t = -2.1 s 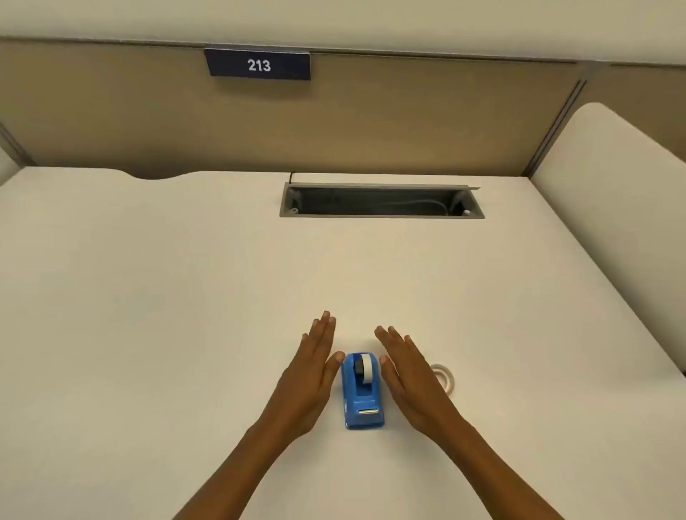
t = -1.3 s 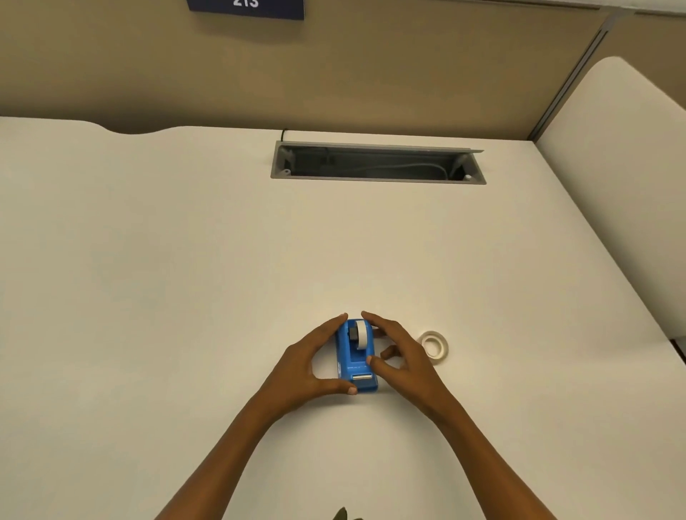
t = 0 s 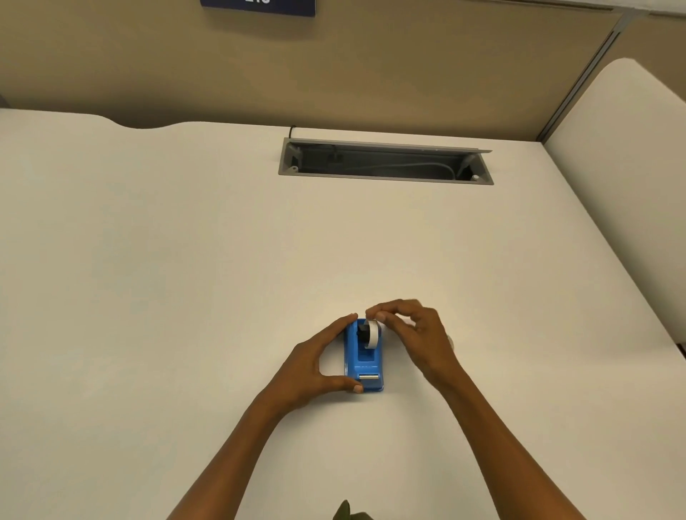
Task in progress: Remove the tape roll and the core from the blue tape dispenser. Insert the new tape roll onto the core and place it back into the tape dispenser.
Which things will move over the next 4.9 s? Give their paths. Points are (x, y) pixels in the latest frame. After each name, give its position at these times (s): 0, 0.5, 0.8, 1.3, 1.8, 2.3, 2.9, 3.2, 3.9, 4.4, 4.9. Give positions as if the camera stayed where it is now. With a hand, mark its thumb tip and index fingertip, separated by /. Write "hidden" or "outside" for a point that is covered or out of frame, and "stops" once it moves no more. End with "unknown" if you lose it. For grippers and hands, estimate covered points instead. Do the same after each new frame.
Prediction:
small white tape roll: (373, 335) (372, 333) (378, 316) (373, 309) (374, 318) (372, 286) (357, 275) stops
black dispenser core: (364, 333) (364, 333) (368, 315) (365, 308) (364, 316) (346, 306) (331, 309) (333, 310) (343, 317) (347, 320) (365, 324)
clear tape roll: (450, 343) (450, 343) (450, 343) (450, 343) (450, 343) (450, 343) (450, 343) (450, 343) (427, 346) (424, 335) (382, 324)
left hand: (367, 383)/(355, 315) (365, 383)/(355, 316) (366, 384)/(354, 315) (359, 314)/(361, 294) (364, 323)/(366, 305) (344, 310)/(347, 297) (330, 313)/(328, 301) (331, 312)/(328, 301) (343, 321)/(343, 307) (347, 323)/(347, 310) (367, 334)/(364, 314)
right hand: (377, 313)/(368, 306) (368, 350)/(364, 310) (371, 332)/(377, 295) (376, 304)/(367, 294) (376, 310)/(362, 304) (370, 302)/(372, 273) (354, 286)/(362, 263) (354, 288)/(361, 261) (424, 364)/(412, 334) (422, 331)/(415, 317) (387, 322)/(384, 288)

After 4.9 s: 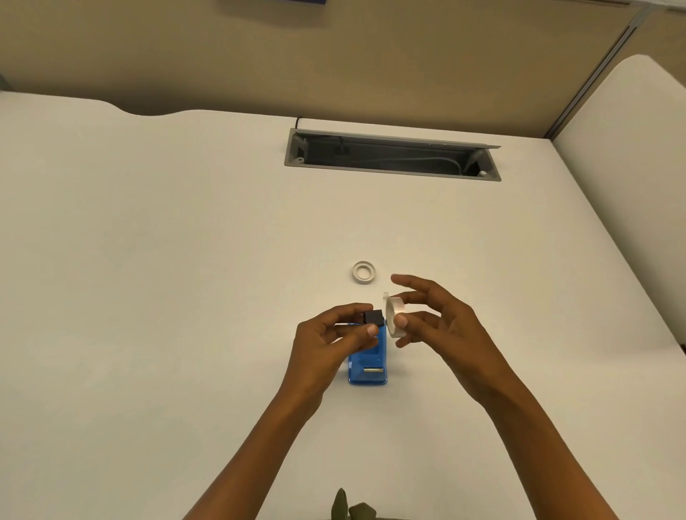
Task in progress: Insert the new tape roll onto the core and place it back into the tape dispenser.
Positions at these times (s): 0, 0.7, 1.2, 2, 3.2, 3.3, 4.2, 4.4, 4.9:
black dispenser core: (373, 317) (373, 321) (376, 324) (453, 380) (408, 311) (403, 311) (370, 316) (372, 321) (369, 324)
clear tape roll: (394, 316) (382, 319) (373, 325) (463, 310) (423, 310) (418, 310) (379, 316) (382, 319) (377, 323)
left hand: (374, 327)/(371, 307) (365, 325)/(371, 308) (368, 327)/(367, 310) (410, 376)/(412, 363) (404, 315)/(403, 291) (399, 315)/(397, 295) (367, 319)/(363, 293) (358, 326)/(352, 296) (355, 336)/(350, 306)
right hand: (395, 315)/(392, 281) (379, 340)/(387, 281) (367, 345)/(371, 288) (477, 308)/(464, 296) (416, 327)/(423, 282) (411, 328)/(416, 282) (372, 333)/(375, 297) (374, 335)/(379, 300) (369, 334)/(375, 303)

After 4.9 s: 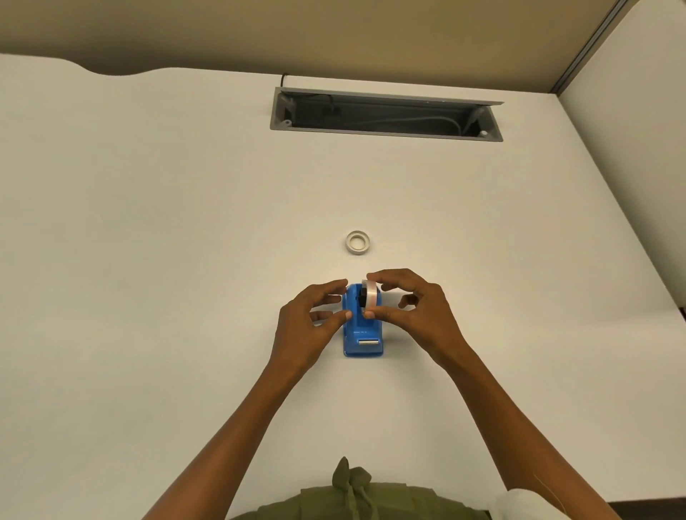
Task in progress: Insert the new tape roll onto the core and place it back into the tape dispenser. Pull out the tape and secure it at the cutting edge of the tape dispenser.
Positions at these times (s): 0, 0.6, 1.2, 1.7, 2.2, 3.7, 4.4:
left hand: (349, 309)/(343, 279) (351, 307)/(342, 276) (365, 309)/(359, 275) (367, 303)/(366, 278) (363, 301)/(361, 274) (366, 308)/(362, 276) (364, 314)/(362, 280)
right hand: (364, 307)/(369, 275) (362, 305)/(367, 271) (365, 299)/(372, 286) (378, 291)/(375, 275) (378, 300)/(368, 282) (365, 301)/(369, 280) (378, 289)/(367, 283)

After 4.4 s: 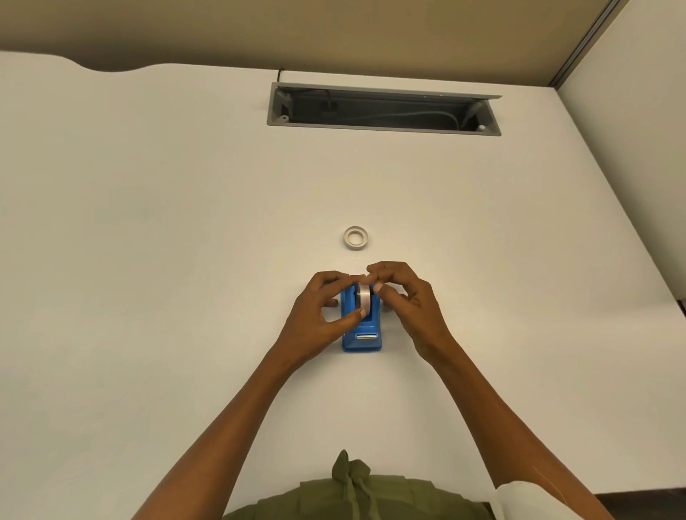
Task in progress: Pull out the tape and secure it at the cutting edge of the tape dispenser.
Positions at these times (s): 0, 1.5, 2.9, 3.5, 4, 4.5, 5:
left hand: (362, 309)/(360, 275) (364, 311)/(359, 275) (362, 311)/(357, 274) (365, 312)/(360, 274) (373, 313)/(356, 263) (375, 310)/(362, 274) (370, 353)/(355, 272)
right hand: (376, 284)/(365, 278) (372, 278)/(368, 274) (353, 303)/(358, 284) (366, 280)/(367, 279) (367, 275)/(368, 273) (375, 264)/(376, 263) (373, 297)/(373, 292)

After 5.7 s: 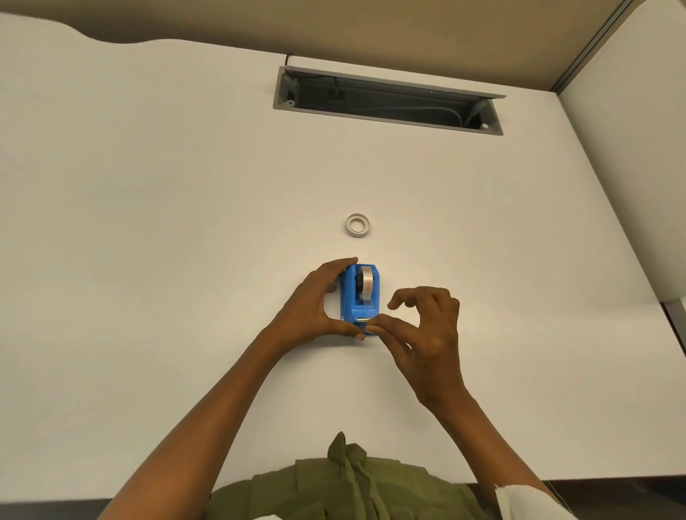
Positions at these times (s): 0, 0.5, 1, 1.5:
left hand: (366, 333)/(357, 260) (364, 330)/(356, 260) (359, 335)/(356, 258) (337, 322)/(349, 256)
right hand: (372, 316)/(375, 314) (365, 332)/(372, 320) (372, 326)/(371, 321) (382, 334)/(389, 329)

